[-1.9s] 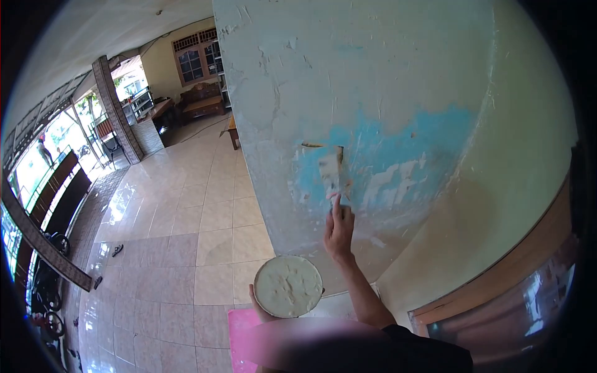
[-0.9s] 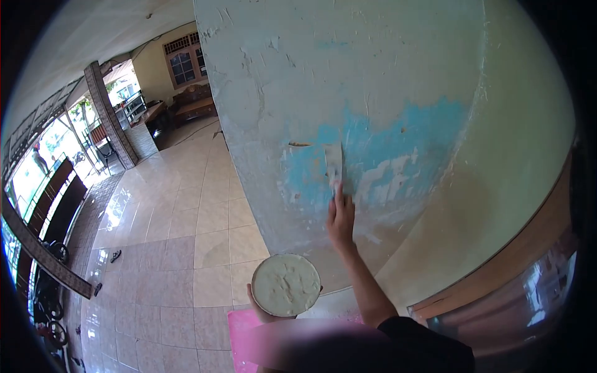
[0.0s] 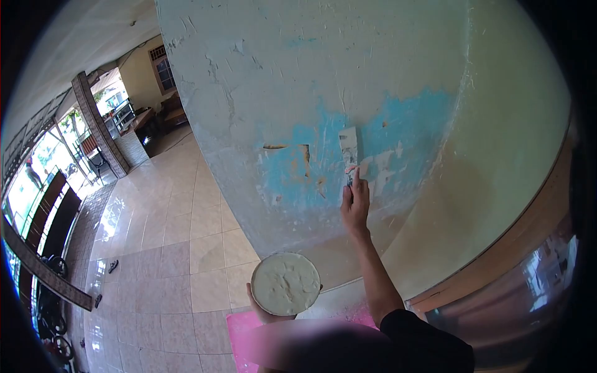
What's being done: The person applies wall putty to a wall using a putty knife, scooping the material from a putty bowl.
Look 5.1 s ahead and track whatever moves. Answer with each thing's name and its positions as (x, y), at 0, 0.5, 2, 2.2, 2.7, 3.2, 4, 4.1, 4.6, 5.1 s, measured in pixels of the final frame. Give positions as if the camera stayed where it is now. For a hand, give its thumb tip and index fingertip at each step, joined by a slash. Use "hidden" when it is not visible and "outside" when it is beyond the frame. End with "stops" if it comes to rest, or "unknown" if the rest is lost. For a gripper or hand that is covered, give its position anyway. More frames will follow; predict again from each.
round bowl of putty: (285, 284) hidden (301, 267) (309, 275) (320, 282) (316, 281) (316, 277) (316, 277) (317, 272) (305, 271)
putty knife: (351, 164) (359, 203) (385, 255) (384, 238) (369, 268) (368, 281) (369, 270) (372, 274) (367, 267) (386, 186)
right hand: (344, 187)/(355, 167) (358, 217)/(359, 200) (382, 274)/(378, 265) (394, 261)/(393, 249) (390, 268)/(385, 258) (387, 281)/(384, 269) (388, 270)/(385, 273) (387, 271)/(383, 279) (383, 268)/(375, 289) (392, 211)/(379, 198)

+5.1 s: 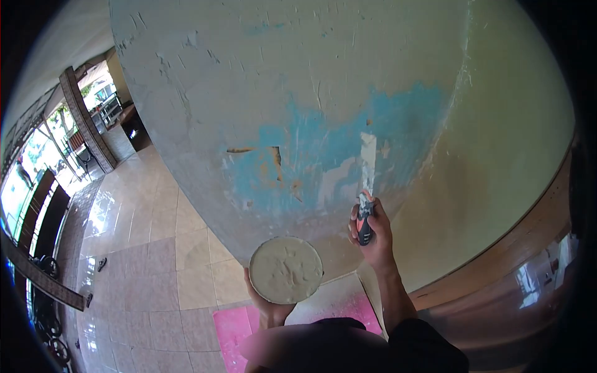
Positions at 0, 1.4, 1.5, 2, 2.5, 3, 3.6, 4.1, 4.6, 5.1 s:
round bowl of putty: (286, 270) (315, 266) (315, 266) (317, 267) (318, 266) (316, 267) (317, 272) stops
putty knife: (367, 188) (382, 157) (390, 153) (382, 148) (373, 134) (370, 138) (372, 163) (372, 163) (380, 160) (378, 162)
left hand: (244, 271)/(272, 252) (275, 265)/(302, 247) (277, 266)/(304, 248) (278, 266)/(305, 248) (279, 265)/(305, 246) (278, 265)/(305, 246) (278, 269)/(306, 252) stops
right hand: (372, 214)/(359, 200) (377, 180)/(386, 168) (383, 176)/(389, 163) (373, 172)/(387, 153) (367, 169)/(380, 149) (365, 176)/(377, 155) (366, 191)/(379, 171) (367, 190)/(379, 170) (373, 183)/(387, 165) (372, 184)/(383, 164)

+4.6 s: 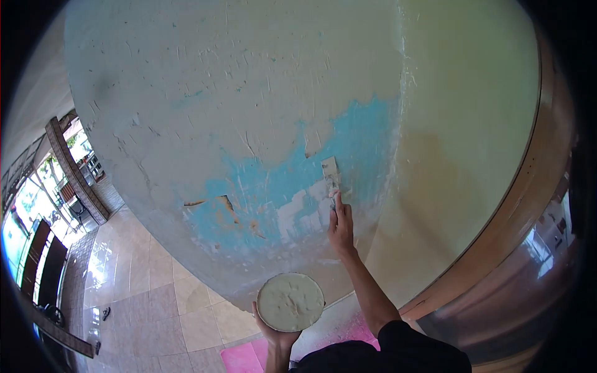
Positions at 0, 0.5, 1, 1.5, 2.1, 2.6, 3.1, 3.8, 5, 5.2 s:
round bowl of putty: (290, 302) (288, 301) (286, 303) (286, 304) (284, 306) (282, 309) (275, 310) (275, 309) (278, 308) (282, 307)
putty knife: (333, 186) (332, 188) (324, 190) (318, 190) (318, 185) (321, 200) (311, 203) (311, 197) (329, 201) (338, 150)
left hand: (253, 304)/(279, 286) (251, 302)/(277, 285) (248, 304)/(274, 286) (248, 306)/(274, 288) (247, 308)/(275, 290) (244, 310)/(270, 292) (238, 314)/(262, 294) (238, 311)/(264, 294) (240, 310)/(267, 291) (245, 308)/(271, 290)
right hand: (331, 209)/(340, 190) (331, 210)/(336, 190) (323, 215)/(328, 195) (316, 217)/(324, 196) (318, 213)/(325, 192) (316, 226)/(324, 207) (310, 227)/(318, 206) (310, 223)/(318, 201) (327, 221)/(334, 202) (334, 184)/(342, 160)

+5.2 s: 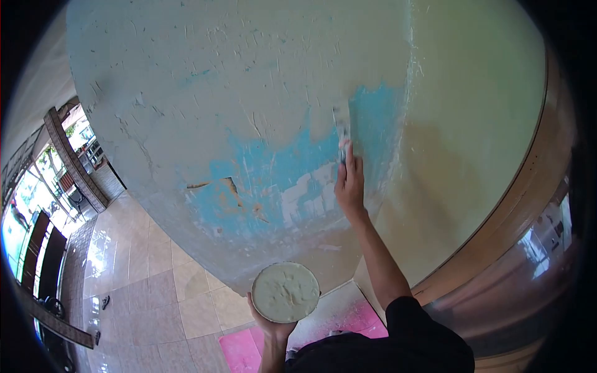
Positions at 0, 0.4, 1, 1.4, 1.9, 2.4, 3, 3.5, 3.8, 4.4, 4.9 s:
round bowl of putty: (285, 293) (290, 288) (315, 256) (306, 265) (308, 289) (312, 296) (324, 284) (319, 280) (312, 277) (303, 279) (298, 276)
putty knife: (344, 135) (344, 211) (351, 257) (373, 276) (353, 255) (339, 280) (356, 283) (356, 279) (355, 275) (373, 184) (369, 136)
left hand: (247, 294)/(274, 275) (252, 292)/(276, 272) (277, 266)/(300, 245) (268, 272)/(292, 251) (265, 289)/(298, 272) (267, 297)/(300, 278) (282, 286)/(314, 267) (279, 282)/(309, 263) (271, 280)/(300, 261) (264, 285)/(289, 265) (261, 284)/(284, 263)
right hand: (339, 169)/(349, 145) (341, 229)/(350, 210) (365, 273)/(361, 256) (386, 285)/(380, 274) (374, 259)/(369, 257) (362, 272)/(360, 268) (374, 275)/(371, 273) (376, 274)/(373, 273) (370, 272)/(364, 279) (375, 215)/(371, 195) (367, 161)/(375, 146)

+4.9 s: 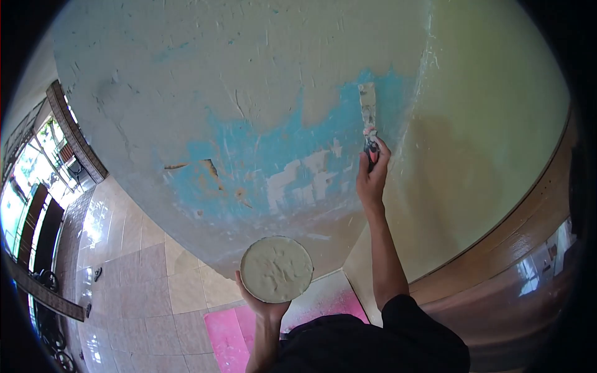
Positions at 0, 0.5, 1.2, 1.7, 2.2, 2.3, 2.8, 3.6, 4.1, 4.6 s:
round bowl of putty: (276, 269) (287, 263) (290, 260) (293, 258) (293, 259) (293, 260) (292, 263) (291, 268) stops
putty knife: (369, 126) (366, 134) (383, 105) (390, 113) (382, 110) (370, 107) (366, 102) (370, 116) (364, 126) (356, 138)
left hand: (236, 273)/(263, 253) (247, 263)/(274, 245) (251, 261)/(277, 243) stops
right hand: (364, 154)/(375, 138) (362, 160)/(370, 144) (375, 135)/(389, 117) (380, 139)/(394, 120) (374, 142)/(386, 121) (368, 141)/(378, 118) (362, 140)/(372, 116) (362, 148)/(375, 124) (357, 156)/(370, 133) (349, 165)/(360, 142)

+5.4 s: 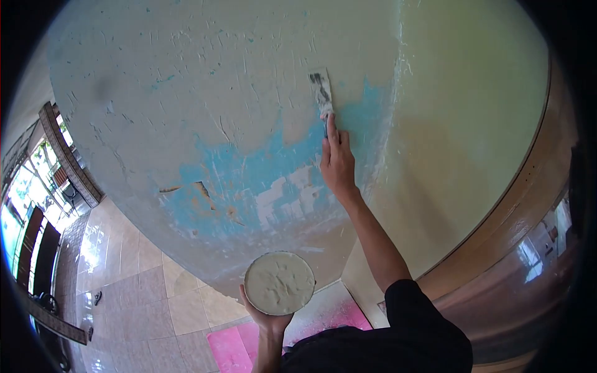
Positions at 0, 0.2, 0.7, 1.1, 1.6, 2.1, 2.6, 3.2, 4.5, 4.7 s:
putty knife: (325, 106) (329, 148) (327, 141) (327, 112) (337, 196) (315, 275) (300, 284) (316, 276) (355, 163) (340, 141)
right hand: (326, 145)/(334, 119) (328, 175)/(336, 152) (326, 169)/(334, 146) (327, 149)/(336, 123) (350, 225)/(349, 205) (338, 276)/(334, 269) (319, 284)/(317, 278) (332, 279)/(328, 273) (348, 183)/(353, 166) (334, 166)/(345, 148)

